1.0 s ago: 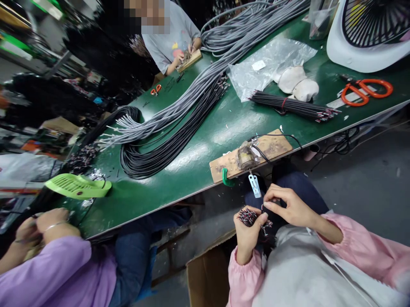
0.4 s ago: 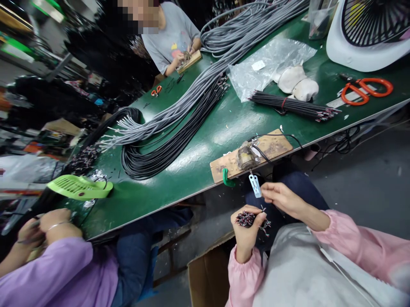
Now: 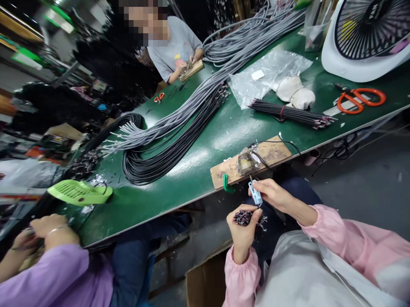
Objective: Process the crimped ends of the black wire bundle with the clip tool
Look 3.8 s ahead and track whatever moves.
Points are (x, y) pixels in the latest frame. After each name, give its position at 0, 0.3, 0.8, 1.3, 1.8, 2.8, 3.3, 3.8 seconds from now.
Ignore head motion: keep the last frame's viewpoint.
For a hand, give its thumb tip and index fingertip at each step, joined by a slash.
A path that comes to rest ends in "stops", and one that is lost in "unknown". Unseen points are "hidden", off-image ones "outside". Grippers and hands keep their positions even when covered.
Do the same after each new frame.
black wire bundle with stripped ends: (243, 217) (244, 216) (256, 225) (251, 227) (250, 225) (248, 226) (243, 221) (246, 221)
left hand: (259, 211)/(258, 212) (259, 209)/(260, 211) (270, 220)/(268, 222) (269, 223)/(264, 227) (268, 222)/(265, 225) (266, 221)/(265, 222) (258, 211)/(258, 211) (260, 211)/(260, 213)
right hand: (252, 183)/(250, 196) (263, 179)/(254, 194) (264, 214)/(263, 216) (266, 217)/(261, 217) (267, 215)/(266, 219) (264, 201)/(268, 208) (254, 183)/(251, 193) (265, 184)/(261, 198)

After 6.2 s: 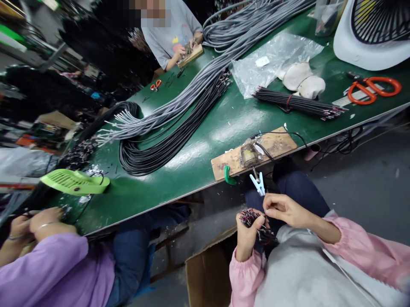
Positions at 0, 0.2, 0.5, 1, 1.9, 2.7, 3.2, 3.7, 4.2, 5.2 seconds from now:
black wire bundle with stripped ends: (250, 217) (250, 221) (247, 213) (248, 207) (257, 216) (251, 215) (249, 213) (247, 214) (247, 208) (253, 217)
left hand: (263, 215)/(261, 217) (267, 218)/(266, 219) (263, 207)/(262, 208) (263, 200)/(262, 204) (272, 214)/(268, 217) (265, 212)/(261, 213) (264, 209)/(263, 212) (262, 205)/(261, 206) (261, 201)/(262, 203) (267, 214)/(265, 216)
right hand: (266, 211)/(268, 215) (266, 188)/(264, 196) (259, 175)/(251, 184) (264, 171)/(256, 184) (269, 209)/(269, 211) (267, 207)/(263, 208) (266, 205)/(265, 208) (259, 174)/(249, 184) (263, 171)/(254, 185) (270, 206)/(271, 211)

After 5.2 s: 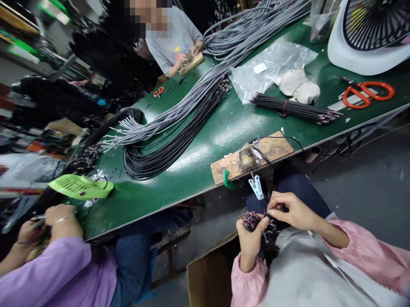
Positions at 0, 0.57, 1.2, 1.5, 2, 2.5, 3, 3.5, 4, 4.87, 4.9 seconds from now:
left hand: (266, 218)/(264, 220) (267, 216)/(266, 219) (268, 214)/(266, 216) (264, 215)/(264, 216) (266, 213)/(265, 214) (264, 213)/(264, 214) (265, 212)/(264, 213) (264, 211)/(267, 214) (265, 212)/(264, 213) stops
right hand: (268, 210)/(269, 215) (268, 210)/(267, 214) (269, 208)/(266, 211) (268, 208)/(264, 209) (268, 208)/(263, 210) (270, 208)/(265, 203) (266, 207)/(261, 196) (269, 208)/(262, 199) (268, 208)/(266, 209) (257, 180)/(253, 191) (256, 180)/(253, 191)

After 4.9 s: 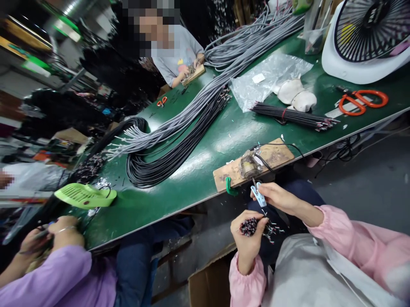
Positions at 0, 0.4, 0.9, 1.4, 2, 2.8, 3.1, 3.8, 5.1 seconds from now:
black wire bundle with stripped ends: (249, 226) (249, 218) (251, 226) (259, 225) (258, 228) (253, 229) (249, 230) (248, 221) (252, 230)
left hand: (265, 218)/(264, 219) (264, 211)/(264, 212) (267, 217)/(267, 219) (273, 222)/(269, 223) (272, 222)/(266, 222) (268, 222)/(270, 224) (267, 223)/(266, 225) (263, 214)/(264, 217) (265, 224)/(263, 227)
right hand: (259, 187)/(255, 198) (259, 186)/(256, 198) (269, 200)/(267, 205) (267, 219)/(266, 220) (273, 215)/(271, 220) (268, 215)/(271, 219) (261, 189)/(260, 199) (270, 184)/(263, 197) (267, 219)/(267, 223)

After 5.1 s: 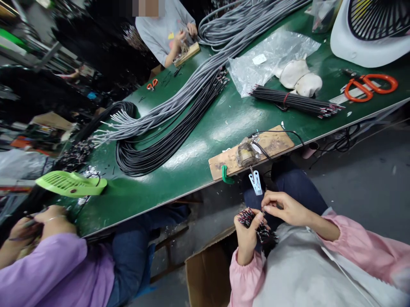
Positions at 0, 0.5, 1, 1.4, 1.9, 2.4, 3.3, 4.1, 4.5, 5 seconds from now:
black wire bundle with stripped ends: (247, 217) (245, 214) (245, 214) (246, 215) (244, 213) (246, 214) (248, 215) (242, 206) (244, 209) (258, 216)
left hand: (261, 212)/(259, 214) (258, 210)/(256, 212) (257, 209)/(257, 212) (260, 211)/(259, 214) (255, 207)/(255, 209) (259, 209)/(258, 210) (266, 212)/(264, 215) (260, 199)/(260, 202) (261, 203)/(262, 207) (272, 211)/(270, 216)
right hand: (263, 207)/(263, 211) (262, 206)/(264, 210) (261, 205)/(257, 207) (263, 207)/(261, 209) (266, 214)/(264, 216) (264, 205)/(263, 208) (265, 205)/(267, 208) (255, 175)/(251, 186) (266, 183)/(262, 190) (263, 204)/(263, 207)

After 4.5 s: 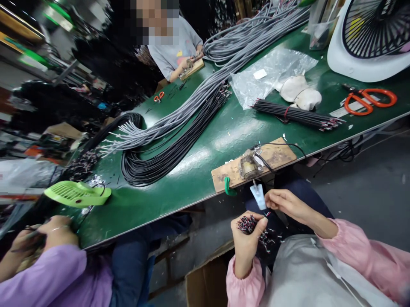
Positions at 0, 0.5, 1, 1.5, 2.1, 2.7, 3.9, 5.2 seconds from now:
black wire bundle with stripped ends: (247, 224) (261, 231) (253, 232) (254, 233) (255, 233) (252, 233) (253, 231) (248, 224)
left hand: (265, 218)/(265, 222) (276, 226)/(274, 231) (266, 224)/(267, 228) (269, 226)/(268, 229) (269, 225)/(268, 228) (264, 225)/(266, 228) (267, 223)/(269, 225) (264, 216)/(265, 219)
right hand: (269, 196)/(265, 203) (267, 219)/(267, 223) (272, 220)/(273, 224) (270, 221)/(270, 224) (273, 218)/(270, 222) (270, 219)/(267, 222) (265, 215)/(267, 220) (269, 186)/(262, 199)

